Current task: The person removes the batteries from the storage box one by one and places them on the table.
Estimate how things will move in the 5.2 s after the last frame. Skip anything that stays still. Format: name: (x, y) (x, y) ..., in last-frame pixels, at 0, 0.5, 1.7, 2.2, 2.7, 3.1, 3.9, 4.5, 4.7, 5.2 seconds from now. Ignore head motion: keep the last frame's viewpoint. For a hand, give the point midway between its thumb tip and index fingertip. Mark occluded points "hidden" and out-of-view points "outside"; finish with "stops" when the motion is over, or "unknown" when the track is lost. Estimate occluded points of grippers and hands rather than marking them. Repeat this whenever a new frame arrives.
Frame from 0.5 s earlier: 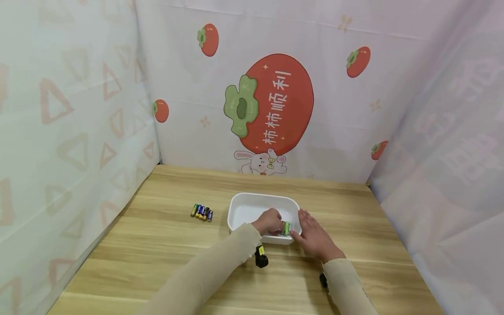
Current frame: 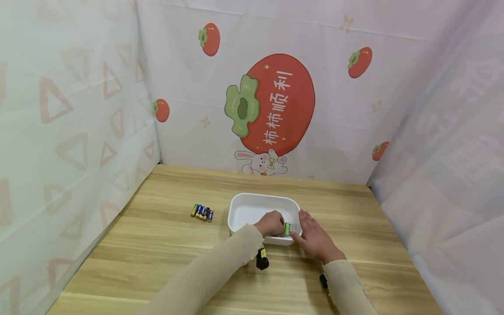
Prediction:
red battery: hidden hidden (283, 219) (278, 217) (272, 214) (265, 212) (250, 208) (234, 204) (229, 203) (217, 198)
left hand: (283, 230) (283, 228) (285, 224) (280, 220) (273, 217) (266, 214) (251, 209) (236, 205) (230, 203) (216, 198)

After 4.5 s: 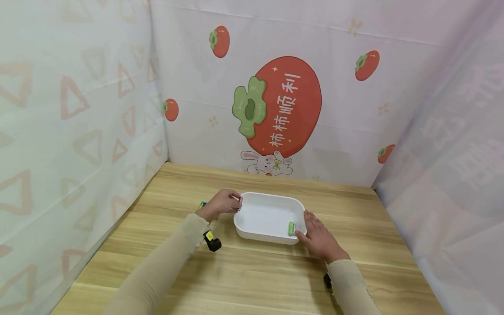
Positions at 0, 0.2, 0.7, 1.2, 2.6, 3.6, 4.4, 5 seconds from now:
red battery: (240, 203) (235, 201) (223, 197) (211, 195) (197, 204) (198, 205) hidden hidden
left hand: (242, 204) (237, 202) (223, 196) (210, 194) (198, 202) (199, 205) (200, 197) (220, 193)

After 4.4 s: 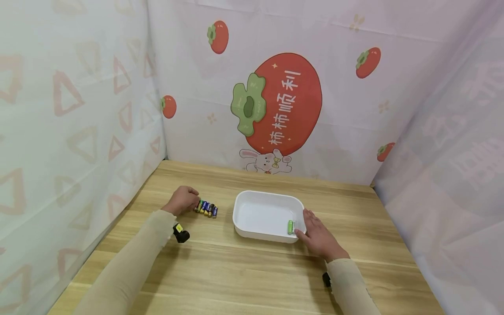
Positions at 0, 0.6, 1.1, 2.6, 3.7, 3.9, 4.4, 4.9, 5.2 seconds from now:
left hand: (198, 197) (219, 192) (235, 193) (273, 211) (281, 222) (281, 224) (284, 229) (287, 231) (290, 232)

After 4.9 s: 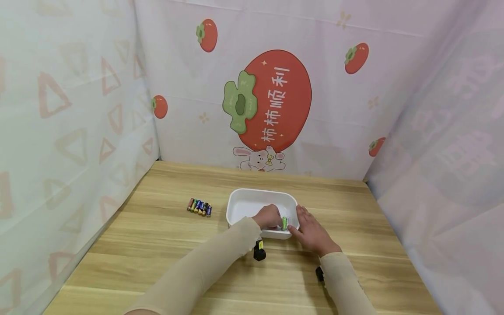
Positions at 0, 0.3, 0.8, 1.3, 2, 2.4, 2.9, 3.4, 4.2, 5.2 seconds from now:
light green battery: (284, 223) (285, 222) (285, 221) (285, 218) (287, 219) (287, 217) (281, 214) (269, 211) (252, 204) (223, 199)
left hand: (281, 227) (283, 227) (285, 225) (285, 226) (289, 224) (289, 221) (285, 217) (273, 213) (254, 206) (223, 197)

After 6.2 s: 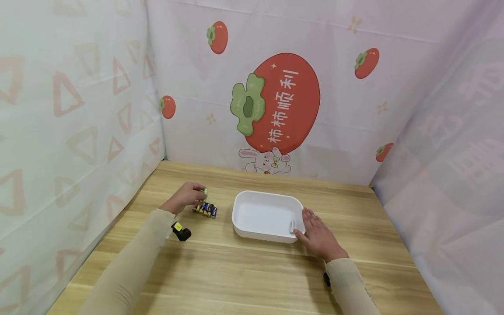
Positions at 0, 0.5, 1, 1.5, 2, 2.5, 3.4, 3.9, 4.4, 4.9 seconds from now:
light green battery: (206, 194) (193, 199) (192, 203) (191, 205) (191, 206) (192, 206) hidden hidden (192, 207) (192, 207)
left hand: (205, 193) (194, 199) (191, 201) (191, 204) (191, 204) (191, 201) (213, 195) (230, 196) (244, 198) (260, 204)

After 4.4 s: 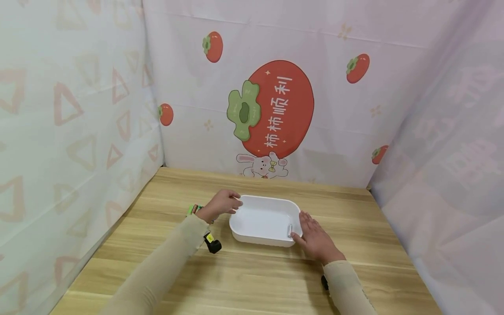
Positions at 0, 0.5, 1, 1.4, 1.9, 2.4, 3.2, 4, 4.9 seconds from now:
left hand: (241, 202) (256, 207) (265, 213) (271, 218) (278, 224) (280, 227) (287, 233) (294, 234) (298, 232)

